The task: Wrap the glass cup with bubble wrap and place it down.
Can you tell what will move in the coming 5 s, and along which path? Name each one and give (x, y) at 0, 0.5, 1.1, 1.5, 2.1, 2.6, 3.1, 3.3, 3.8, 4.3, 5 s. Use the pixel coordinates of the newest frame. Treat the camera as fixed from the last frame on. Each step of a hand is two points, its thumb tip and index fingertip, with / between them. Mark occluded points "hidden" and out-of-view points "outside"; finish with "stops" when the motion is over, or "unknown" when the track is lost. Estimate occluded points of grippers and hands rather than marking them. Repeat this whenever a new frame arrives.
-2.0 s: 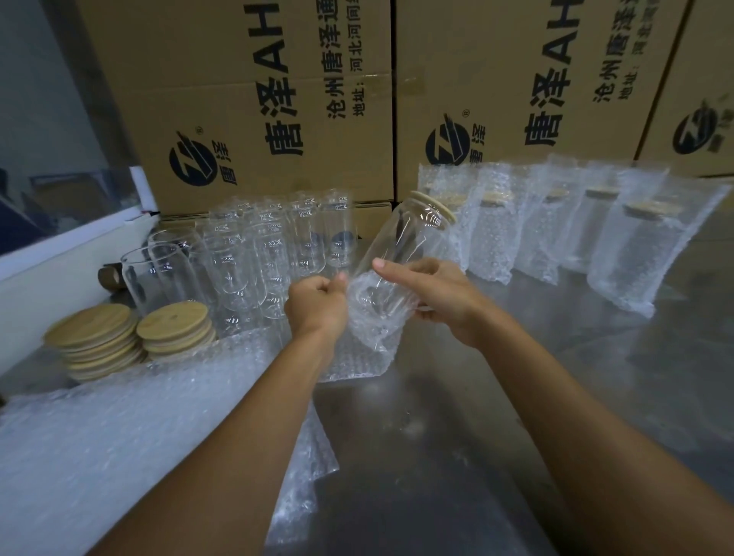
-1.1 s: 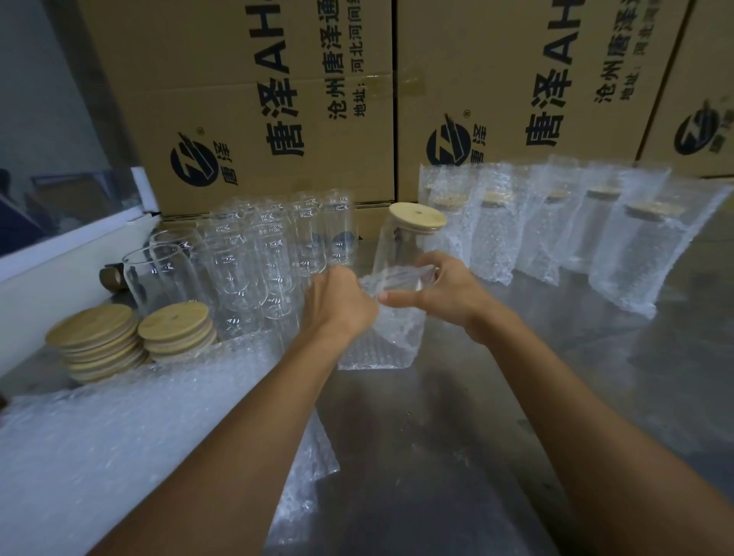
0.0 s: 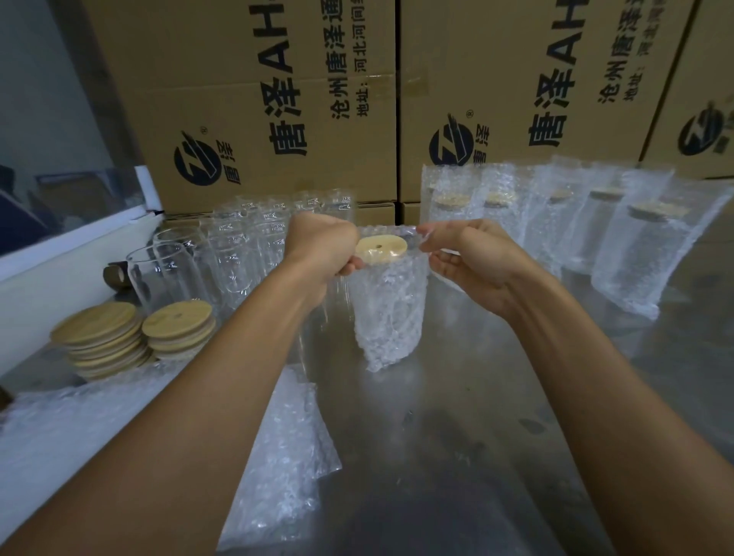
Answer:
glass cup with wooden lid: (388, 296) (387, 295) (389, 299) (390, 301) (394, 304) (394, 301) (406, 296) (413, 301) (413, 303) (409, 298) (479, 266)
bubble wrap bag: (389, 300) (389, 292) (391, 295) (389, 294) (396, 302) (395, 299) (406, 294) (413, 296) (417, 296) (415, 291) (485, 257)
left hand: (343, 246)/(358, 235) (373, 193)/(345, 195) (409, 283)/(380, 252) (407, 280)/(385, 254) (393, 250)/(391, 250) (364, 239)/(376, 245) (369, 212)/(383, 239) (371, 246)/(387, 244) (417, 273)/(359, 237) (415, 258)/(392, 245) (457, 283)/(426, 259)
right hand: (420, 249)/(412, 235) (416, 242)/(426, 245) (424, 225)/(427, 219) (409, 333)/(399, 264) (416, 248)/(423, 255) (423, 236)/(439, 258) (401, 264)/(426, 241) (393, 268)/(409, 254) (416, 258)/(407, 249) (420, 256)/(415, 233) (456, 306)/(491, 283)

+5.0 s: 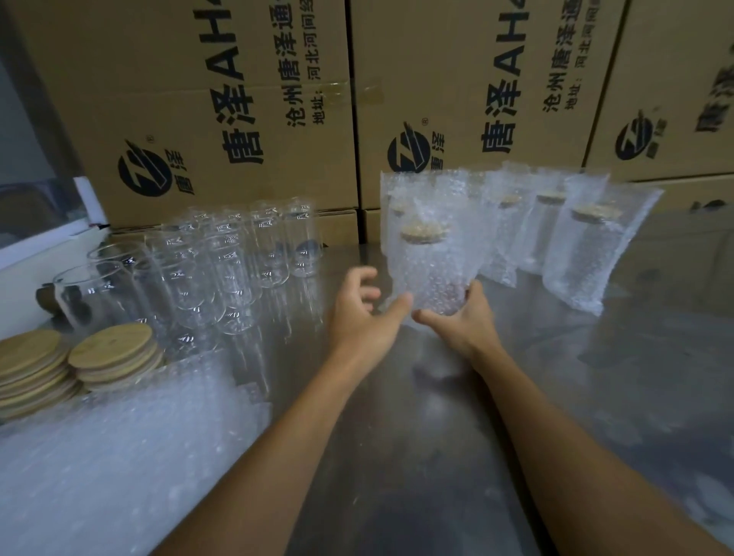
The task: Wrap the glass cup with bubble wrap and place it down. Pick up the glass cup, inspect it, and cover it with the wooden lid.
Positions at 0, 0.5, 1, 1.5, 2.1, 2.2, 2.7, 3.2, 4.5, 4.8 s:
glass cup with wooden lid: (434, 273) (517, 253) (517, 254) (527, 258) (516, 259) stops
bubble wrap bag: (438, 264) (519, 244) (520, 244) (534, 247) (524, 248) stops
clear glass cup: (231, 285) (231, 285) (231, 285) (231, 285) (231, 285) (231, 285) (231, 285) (228, 288) (320, 302) (320, 314)
left hand: (410, 292)/(379, 269) (412, 365)/(402, 356) (414, 366)/(404, 365) (410, 364)/(399, 366) (332, 345)/(338, 349) (318, 344)/(323, 346) (312, 343)/(319, 343) (311, 350)/(322, 344) (348, 345)/(290, 314) (360, 336)/(292, 314)
right hand: (414, 313)/(447, 289) (496, 278)/(543, 272) (498, 275)/(548, 269) (503, 280)/(571, 275) (391, 344)/(399, 347) (371, 346)/(379, 349) (259, 274)/(271, 258) (206, 281)/(216, 243) (290, 303)/(311, 249) (293, 349)/(302, 278)

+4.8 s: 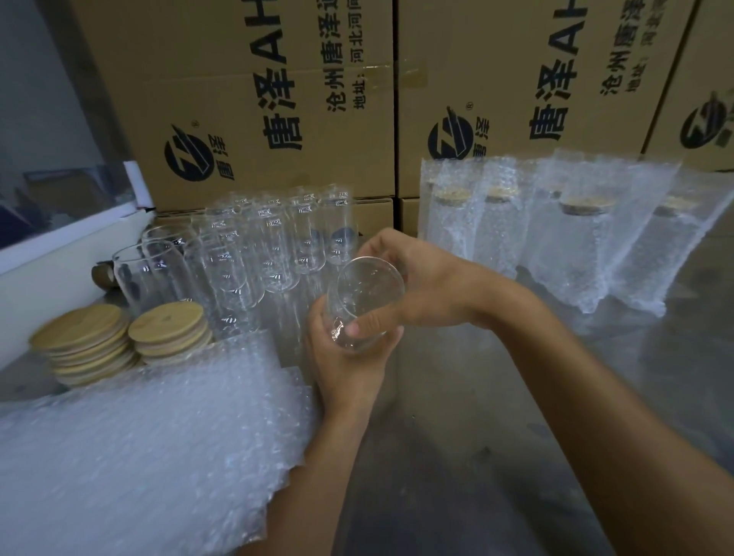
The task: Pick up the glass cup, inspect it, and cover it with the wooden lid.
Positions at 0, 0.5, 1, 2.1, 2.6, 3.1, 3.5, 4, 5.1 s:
clear glass cup: (364, 300) (358, 308) (355, 304) (353, 301) (352, 303) (356, 294) (387, 280) (355, 295) (364, 292)
left hand: (406, 325)/(336, 299) (391, 329)/(344, 293) (391, 328)/(336, 292) (389, 320)/(327, 281) (395, 320)/(330, 294) (389, 326)/(338, 297) (405, 319)/(341, 296) (404, 304)/(342, 282) (394, 309)/(317, 280)
right hand: (346, 333)/(353, 261) (308, 328)/(342, 274) (354, 294)/(337, 265) (335, 330)/(338, 266) (358, 299)/(337, 261) (311, 302)/(339, 246) (433, 217)/(409, 251) (406, 281)/(386, 300) (367, 233)/(379, 261)

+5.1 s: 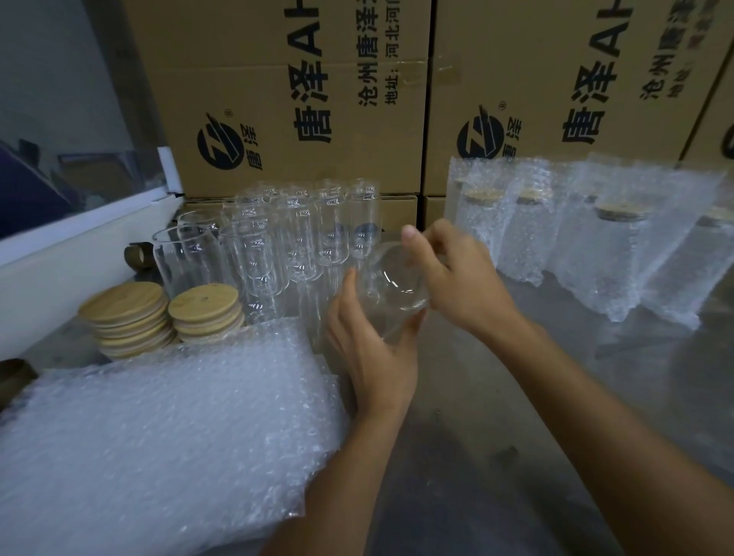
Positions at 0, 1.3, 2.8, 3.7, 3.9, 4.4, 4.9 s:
clear glass cup: (392, 287) (394, 288) (401, 264) (407, 270) (421, 267) (437, 266) (443, 266)
left hand: (424, 304)/(349, 271) (430, 306)/(353, 273) (396, 309)/(385, 267) (462, 322)/(386, 272) (475, 323)/(399, 269) (470, 329)/(422, 272) (467, 334)/(423, 268)
right hand: (404, 227)/(412, 256) (377, 249)/(393, 243) (400, 292)/(419, 241) (384, 258)/(415, 212) (424, 231)/(417, 244) (422, 258)/(431, 228) (447, 224)/(432, 215)

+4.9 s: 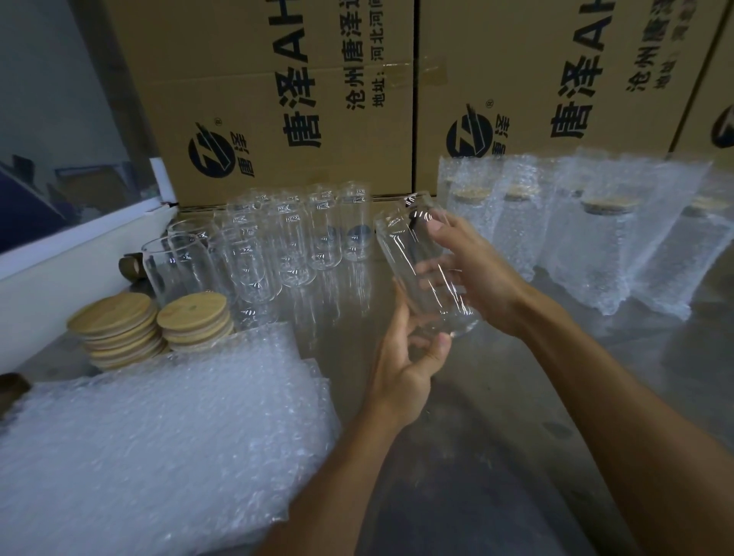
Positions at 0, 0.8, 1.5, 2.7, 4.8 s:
clear glass cup: (427, 266) (428, 280) (418, 279) (403, 289) hidden
left hand: (451, 333)/(407, 268) (438, 329)/(437, 293) (397, 298)/(423, 303) (441, 317)/(387, 292) unknown
right hand: (427, 225)/(415, 215) (427, 229)/(412, 243) (410, 232)/(428, 234) (409, 239)/(404, 244) (97, 346)/(117, 309)

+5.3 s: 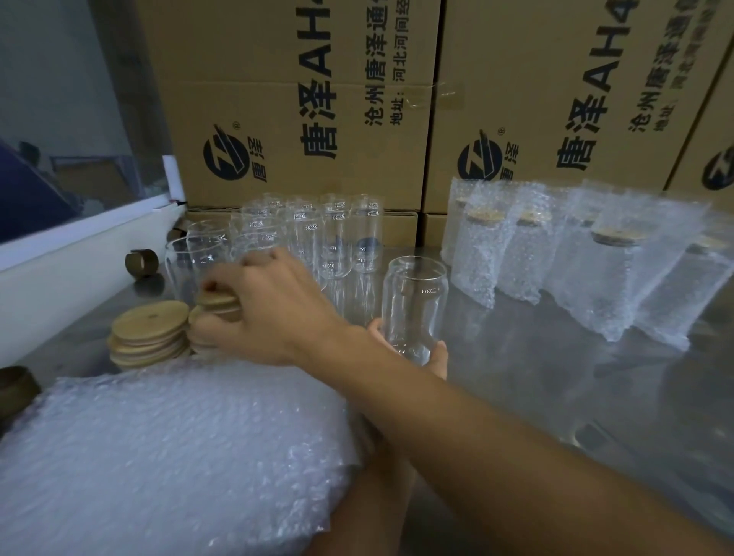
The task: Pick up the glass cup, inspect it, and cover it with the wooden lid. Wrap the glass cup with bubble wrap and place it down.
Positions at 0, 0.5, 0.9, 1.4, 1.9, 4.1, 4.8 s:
round wooden lid: (225, 297) (407, 240) (421, 263) (413, 266) (413, 270) (420, 258) (424, 260)
bubble wrap bag: (178, 456) (178, 456) (178, 456) (178, 456) (178, 456) (178, 456) (232, 447)
right hand: (194, 311)/(204, 291) (372, 236)/(373, 227) (401, 263)/(394, 246) (383, 257)/(384, 253) (393, 257)/(384, 262) (395, 336)/(412, 313) (403, 334)/(414, 303)

